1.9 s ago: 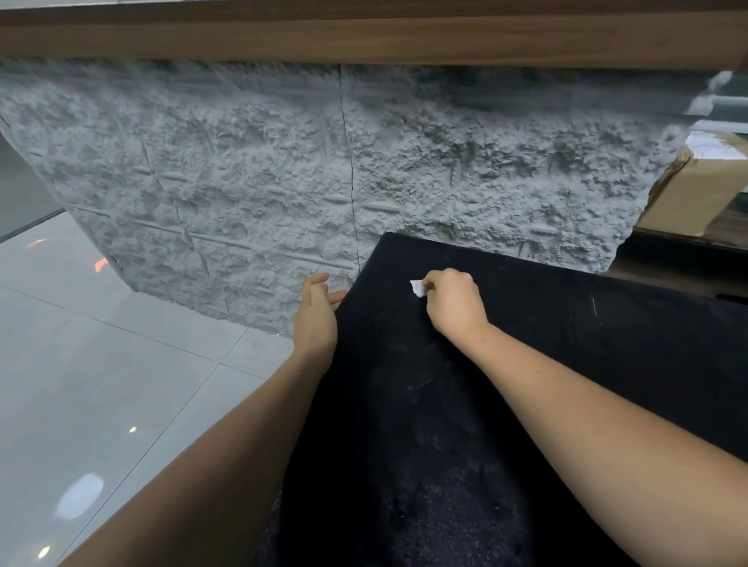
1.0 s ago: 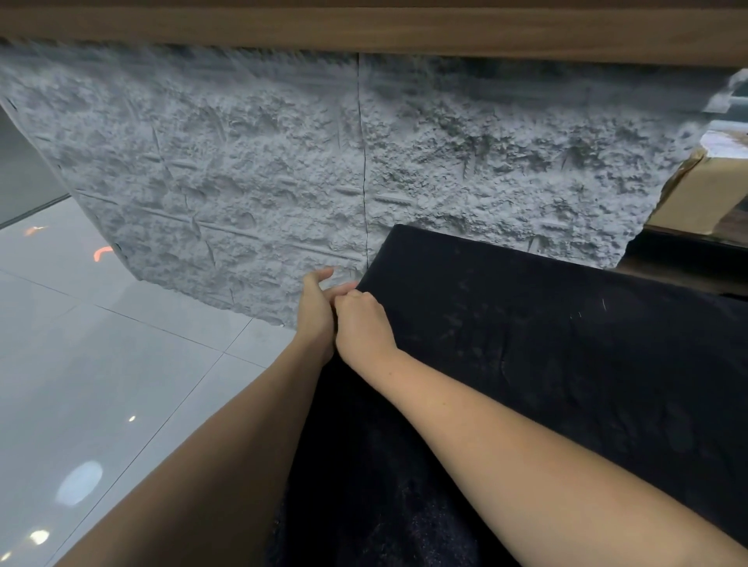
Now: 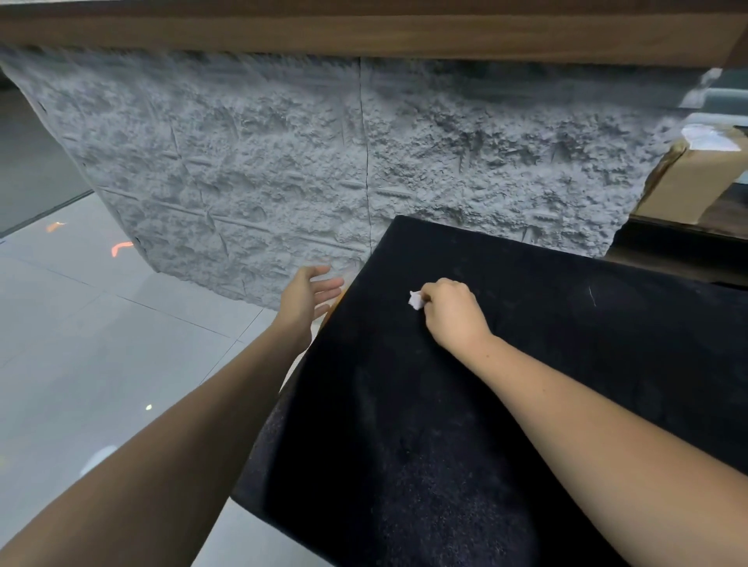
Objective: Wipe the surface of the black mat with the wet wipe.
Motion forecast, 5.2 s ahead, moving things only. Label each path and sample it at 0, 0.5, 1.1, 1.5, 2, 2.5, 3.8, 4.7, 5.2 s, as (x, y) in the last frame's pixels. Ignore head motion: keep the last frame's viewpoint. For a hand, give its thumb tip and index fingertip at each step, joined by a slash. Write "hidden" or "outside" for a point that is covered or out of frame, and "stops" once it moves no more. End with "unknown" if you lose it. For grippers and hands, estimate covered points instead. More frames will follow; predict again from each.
crumpled white wet wipe: (416, 300) (423, 300) (339, 315) (317, 325) (375, 316) (372, 323) (331, 370) (311, 392) (254, 443)
left hand: (315, 275)/(329, 272) (320, 336)/(330, 329) (322, 339)/(331, 324) (320, 338)/(332, 330) (319, 341)/(331, 331) (305, 351)/(324, 338) (262, 414)/(284, 431) (264, 423)/(279, 432) (258, 434)/(274, 452)
right hand: (441, 302)/(426, 307) (445, 308)/(426, 310) (359, 322)/(342, 321) (333, 331)/(319, 335) (401, 319)/(387, 323) (396, 330)/(381, 329) (359, 370)/(347, 380) (335, 400)/(319, 392) (273, 441)/(258, 433)

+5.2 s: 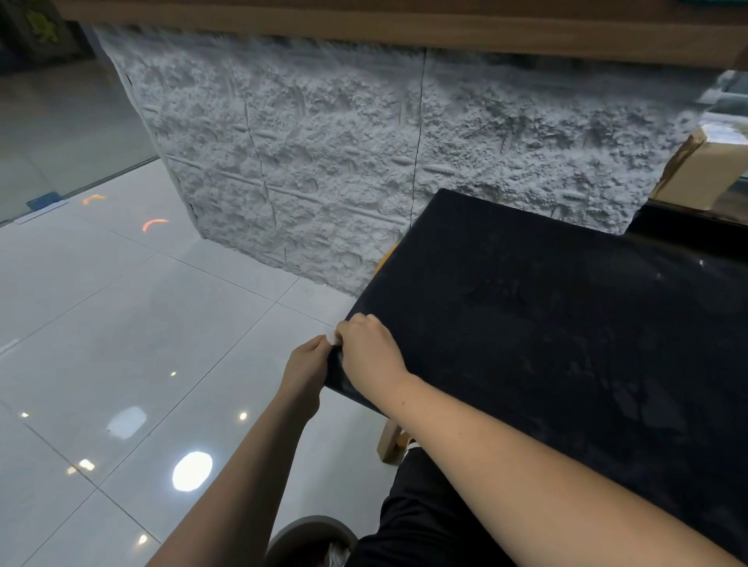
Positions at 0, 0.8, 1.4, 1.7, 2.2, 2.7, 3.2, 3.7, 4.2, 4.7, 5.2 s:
crumpled white wet wipe: (334, 339) (404, 315) (354, 335) (326, 349) (324, 365) (370, 378) (414, 397) (460, 416) (513, 427) (506, 417) (430, 363)
left hand: (332, 339)/(343, 354) (325, 347)/(340, 347) (330, 353)/(341, 345) (319, 350)/(333, 355) (303, 339)/(333, 349) (308, 348)/(331, 350) (327, 358)/(337, 345) (463, 427)/(460, 398) (527, 442)/(524, 416) (491, 418)/(495, 411) (421, 364)/(422, 361)
right hand: (349, 338)/(337, 333) (431, 320)/(415, 321) (376, 339)/(360, 337) (345, 355)/(330, 350) (349, 370)/(332, 368) (400, 384)/(380, 390) (445, 402)/(427, 408) (486, 426)/(467, 426) (544, 435)/(520, 432) (593, 429)/(584, 402) (591, 430)/(584, 403)

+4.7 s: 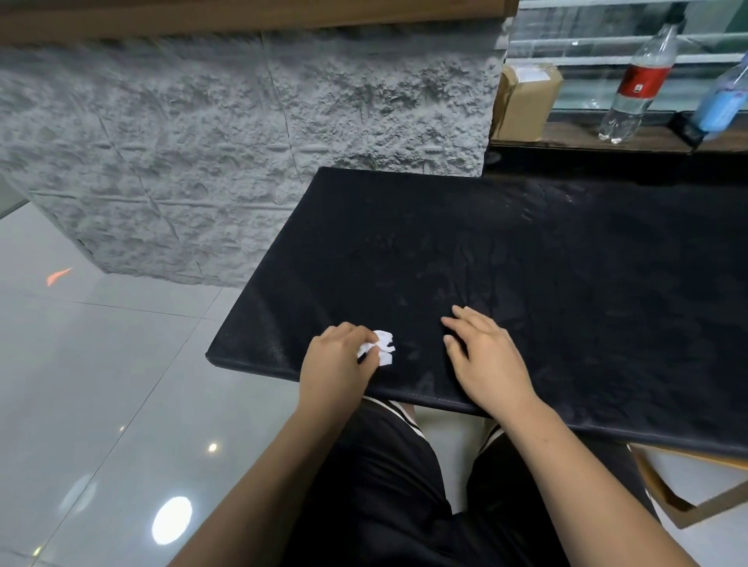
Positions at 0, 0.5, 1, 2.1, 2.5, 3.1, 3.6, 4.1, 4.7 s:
crumpled white wet wipe: (381, 347) (314, 322) (354, 326) (343, 309) (326, 299) (399, 309) (406, 306) (335, 288) (352, 286)
left hand: (369, 352)/(372, 345) (305, 324)/(306, 321) (337, 326)/(345, 324) (332, 309)/(336, 305) (312, 299)/(317, 297) (385, 305)/(389, 303) (395, 302)/(396, 301) (324, 289)/(327, 288) (339, 285)/(343, 285)

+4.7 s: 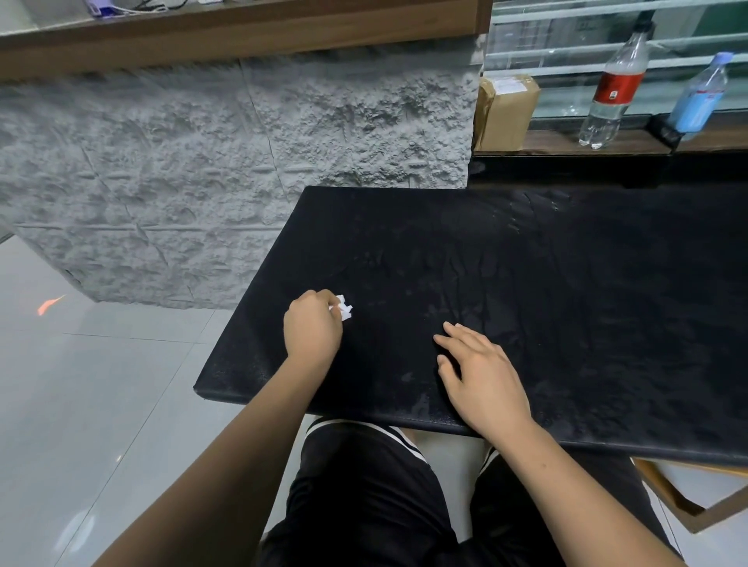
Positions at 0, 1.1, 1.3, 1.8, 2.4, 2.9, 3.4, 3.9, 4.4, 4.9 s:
crumpled white wet wipe: (342, 307) (361, 298) (339, 293) (342, 291) (403, 294) (353, 282) (337, 273) (404, 277) stops
left hand: (329, 308)/(333, 307) (349, 297)/(352, 297) (326, 294)/(331, 295) (325, 291)/(333, 291) (389, 289)/(394, 289) (341, 282)/(345, 284) (321, 276)/(326, 276) (386, 277)/(392, 275) (391, 271)/(393, 273) (390, 270)/(392, 274)
right hand: (444, 357)/(439, 337) (445, 357)/(440, 336) (445, 356)/(439, 335) (445, 356)/(439, 336) (445, 357)/(439, 336) (445, 356)/(439, 336) (444, 356)/(440, 337) (444, 356)/(439, 335) (450, 306)/(444, 294) (449, 248)/(453, 231)

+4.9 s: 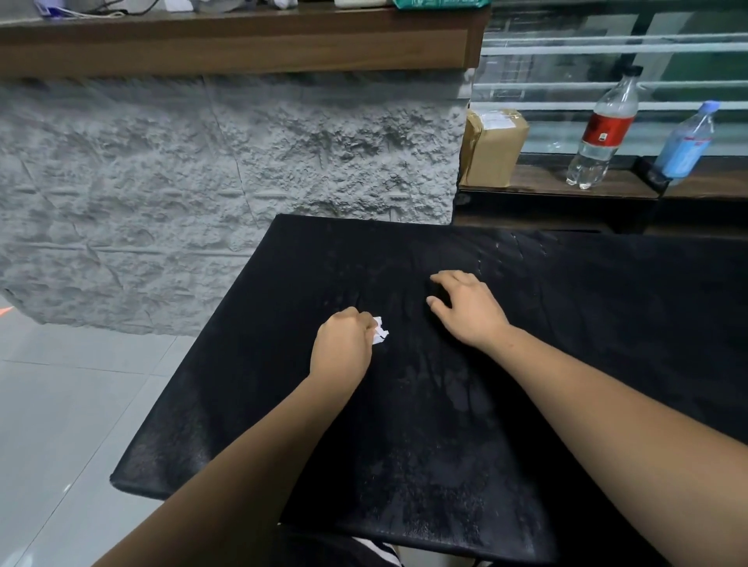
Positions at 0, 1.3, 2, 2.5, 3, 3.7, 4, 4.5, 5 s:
crumpled white wet wipe: (379, 331) (332, 300) (385, 300) (334, 285) (340, 280) (381, 279) (340, 270) (334, 263) (390, 265)
left hand: (364, 321)/(366, 324) (315, 298)/(322, 300) (372, 293)/(375, 296) (325, 283)/(326, 286) (323, 278)/(330, 281) (369, 275)/(372, 276) (328, 269)/(333, 271) (319, 264)/(326, 263) (375, 262)/(381, 260)

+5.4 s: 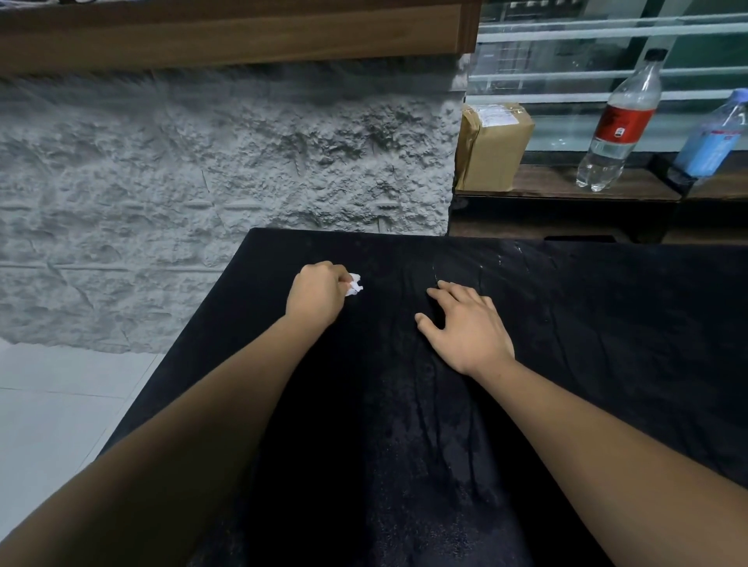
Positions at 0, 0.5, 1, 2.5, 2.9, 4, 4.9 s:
crumpled white wet wipe: (353, 284) (309, 273) (380, 273) (342, 247) (316, 242) (374, 237) (424, 242)
left hand: (342, 282)/(347, 283) (295, 273)/(301, 275) (367, 267)/(369, 269) (325, 248)/(333, 252) (299, 241)/(306, 244) (358, 233)/(367, 234) (412, 235)/(418, 238)

